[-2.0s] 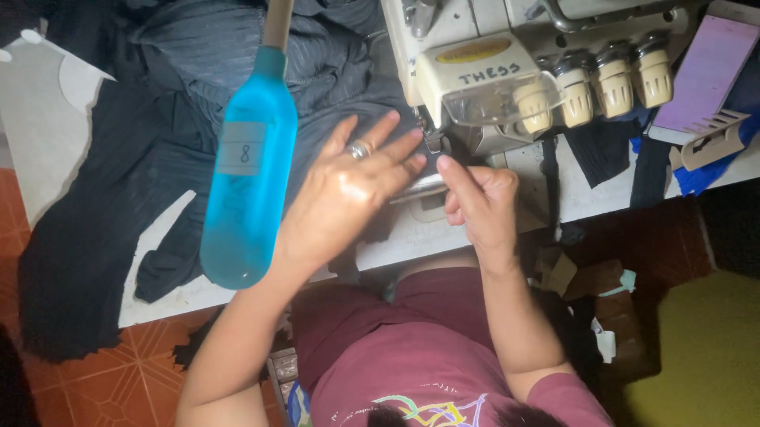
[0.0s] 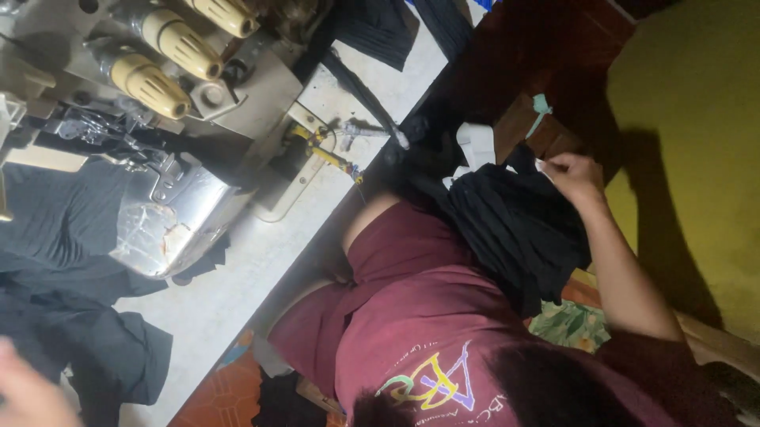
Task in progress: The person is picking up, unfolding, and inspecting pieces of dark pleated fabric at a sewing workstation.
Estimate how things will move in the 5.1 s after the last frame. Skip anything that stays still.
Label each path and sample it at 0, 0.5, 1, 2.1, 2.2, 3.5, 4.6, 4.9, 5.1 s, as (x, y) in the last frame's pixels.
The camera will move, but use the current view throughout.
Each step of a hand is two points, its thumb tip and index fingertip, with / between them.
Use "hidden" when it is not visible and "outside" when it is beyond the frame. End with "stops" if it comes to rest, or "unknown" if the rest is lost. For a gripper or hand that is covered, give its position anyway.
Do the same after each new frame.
dark pleated fabric panel: (522, 225) (509, 226) (504, 226) (256, 343) (262, 338) (121, 284) (208, 260) (198, 270) (200, 264)
left hand: (22, 349)/outside (178, 373)/(175, 368) (298, 321)/(307, 302) (311, 364)/(250, 346) (283, 356)/(248, 344) (93, 245)/(43, 200) outside outside outside
right hand: (539, 163)/(543, 161) (491, 185)/(498, 180) (487, 200)/(501, 181) (274, 351)/(223, 318) (274, 364)/(221, 334) (212, 216)/(215, 189) (250, 209)/(257, 207) (238, 215)/(246, 214) (244, 214)/(247, 212)

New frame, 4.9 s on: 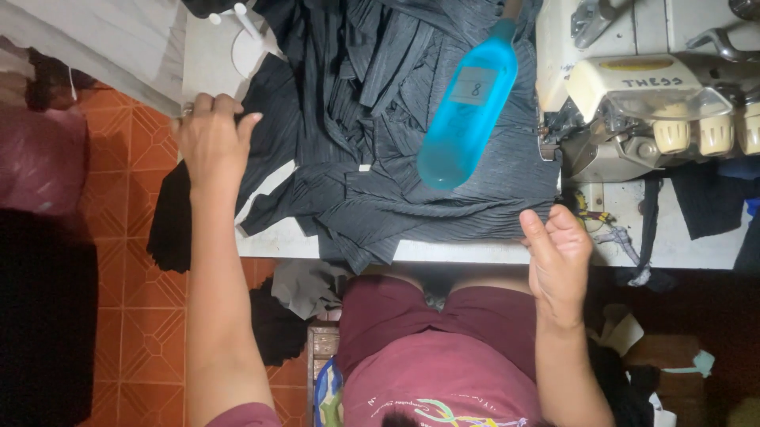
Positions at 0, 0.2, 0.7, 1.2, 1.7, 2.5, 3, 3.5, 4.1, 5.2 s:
dark pleated fabric panel: (457, 211) (461, 210) (447, 208) (447, 196) (475, 213) (489, 209) (492, 215) (461, 182) (457, 174) (464, 153)
small dark fabric piece: (264, 125) (264, 125) (266, 118) (329, 118) (567, 187) (565, 172) (561, 180) (539, 166) (537, 158) (499, 121)
left hand: (256, 119)/(236, 117) (254, 115)/(242, 120) (250, 106)/(233, 109) (319, 103)/(321, 102) (559, 168)/(560, 165) (547, 146)/(537, 136) (545, 173)/(546, 166) (547, 224)/(564, 214) (542, 238)/(561, 218) (488, 199)/(475, 132)
right hand: (528, 213)/(535, 218) (531, 216)/(534, 217) (527, 217)/(531, 216) (521, 217)/(524, 207) (579, 213)/(554, 226) (540, 214)/(533, 212) (546, 214)/(536, 210) (524, 236)/(532, 218) (551, 227)/(532, 237) (466, 233)/(465, 222)

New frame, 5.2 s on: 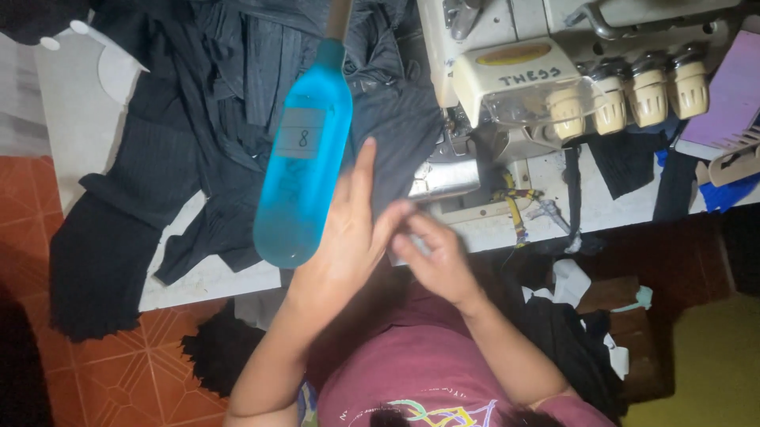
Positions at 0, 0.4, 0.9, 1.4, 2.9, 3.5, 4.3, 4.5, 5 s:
dark pleated fabric panel: (374, 160) (380, 176) (383, 206) (369, 213) (424, 198) (418, 197) (414, 196) stops
small dark fabric piece: hidden hidden hidden hidden hidden (114, 207) (150, 190) (159, 192) (204, 214)
left hand: (404, 209)/(374, 141) (225, 163)/(193, 121) (360, 243)/(344, 244) (453, 329)/(447, 310) (437, 139)/(412, 141) (258, 141)/(253, 138) (166, 190)/(167, 193) (146, 192)/(153, 189) (187, 183)/(192, 174)
right hand: (398, 240)/(394, 228) (395, 274)/(396, 273) (393, 298)/(388, 297) (443, 262)/(437, 242) (446, 228)/(443, 227) (467, 209)/(466, 199) (469, 204)/(466, 205) (461, 208)/(460, 209) (464, 212)/(462, 211)

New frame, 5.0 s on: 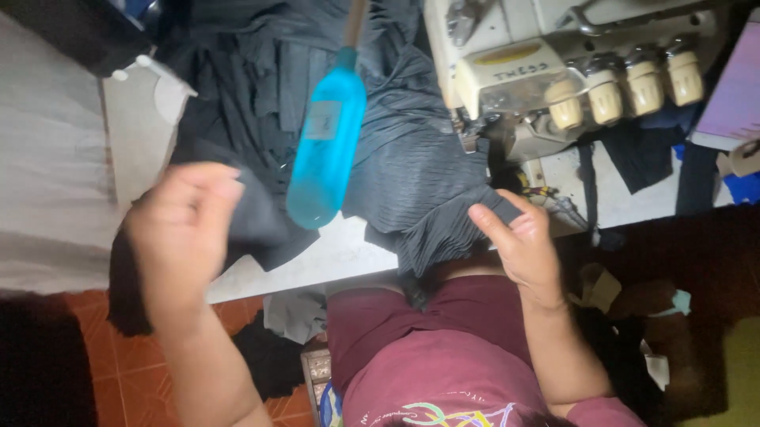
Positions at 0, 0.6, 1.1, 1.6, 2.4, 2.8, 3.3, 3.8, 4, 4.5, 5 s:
dark pleated fabric panel: (422, 196) (447, 231) (436, 237) (445, 232) (424, 211) (424, 210) (389, 197) (387, 195) (384, 196) (376, 180) (384, 135)
small dark fabric piece: (243, 208) (466, 170) (453, 180) (460, 172) (437, 158) (438, 159) (440, 162) (444, 161) (443, 162) (428, 155) (409, 114)
left hand: (230, 184)/(233, 177) (456, 146)/(438, 150) (442, 159)/(422, 167) (436, 148)/(429, 147) (449, 202)/(471, 193) (446, 199)/(471, 187) (461, 208)/(481, 195) (484, 221)/(495, 205) (482, 220)/(494, 204) (465, 215)/(474, 199) (420, 165)/(446, 137)
right hand: (474, 208)/(472, 208) (492, 182)/(472, 192) (461, 216)/(468, 216) (469, 196)/(485, 199) (506, 190)/(494, 191) (509, 185)/(499, 186) (477, 214)/(477, 196) (473, 216)/(466, 210) (480, 219)/(465, 219) (480, 199)/(473, 227) (476, 163)/(482, 211)

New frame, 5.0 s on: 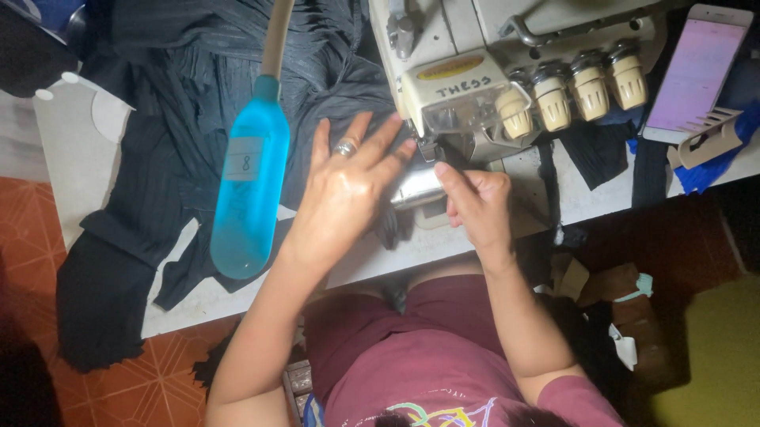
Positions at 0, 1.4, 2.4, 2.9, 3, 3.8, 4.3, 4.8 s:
dark pleated fabric panel: (344, 142) (296, 170) stops
dark pleated fabric panel: hidden hidden (557, 366) (601, 372) (584, 364) (348, 278) (407, 276) (354, 225)
right hand: (439, 168)/(449, 216) (459, 249)/(462, 282) (574, 309)/(577, 309) (617, 351)/(628, 349) (609, 351)/(619, 349) (461, 230)/(431, 208) (438, 305)/(436, 278) (415, 224)/(433, 197)

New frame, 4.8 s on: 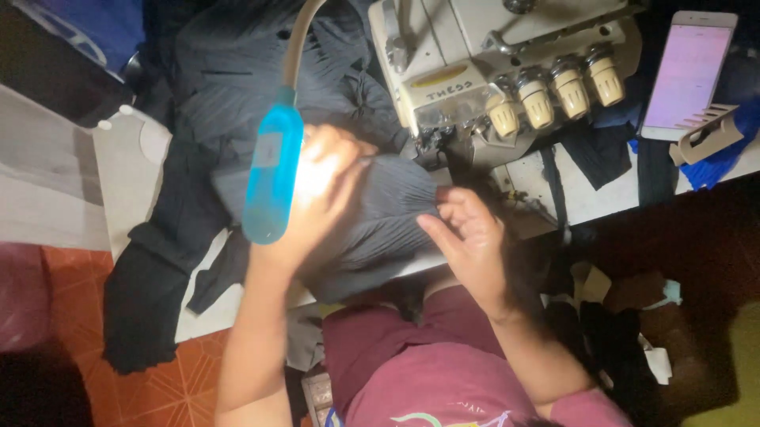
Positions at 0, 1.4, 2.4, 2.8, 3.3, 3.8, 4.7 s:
dark pleated fabric panel: (362, 219) (371, 230) (401, 220) (406, 241) (394, 230) (406, 229) (362, 212)
small dark fabric piece: hidden (181, 214) (398, 276) (420, 194) (416, 192) (423, 192) (405, 182)
left hand: (374, 153)/(369, 149) (174, 192)/(153, 206) (410, 238)/(411, 222) (414, 164)/(400, 166) (416, 174)/(392, 180) (411, 157)/(391, 165) (441, 231)/(451, 217)
right hand: (418, 220)/(433, 195) (446, 205)/(446, 198) (442, 218)/(444, 204) (470, 200)/(455, 210) (437, 218)/(437, 216) (449, 207)/(447, 209) (450, 237)/(443, 223)

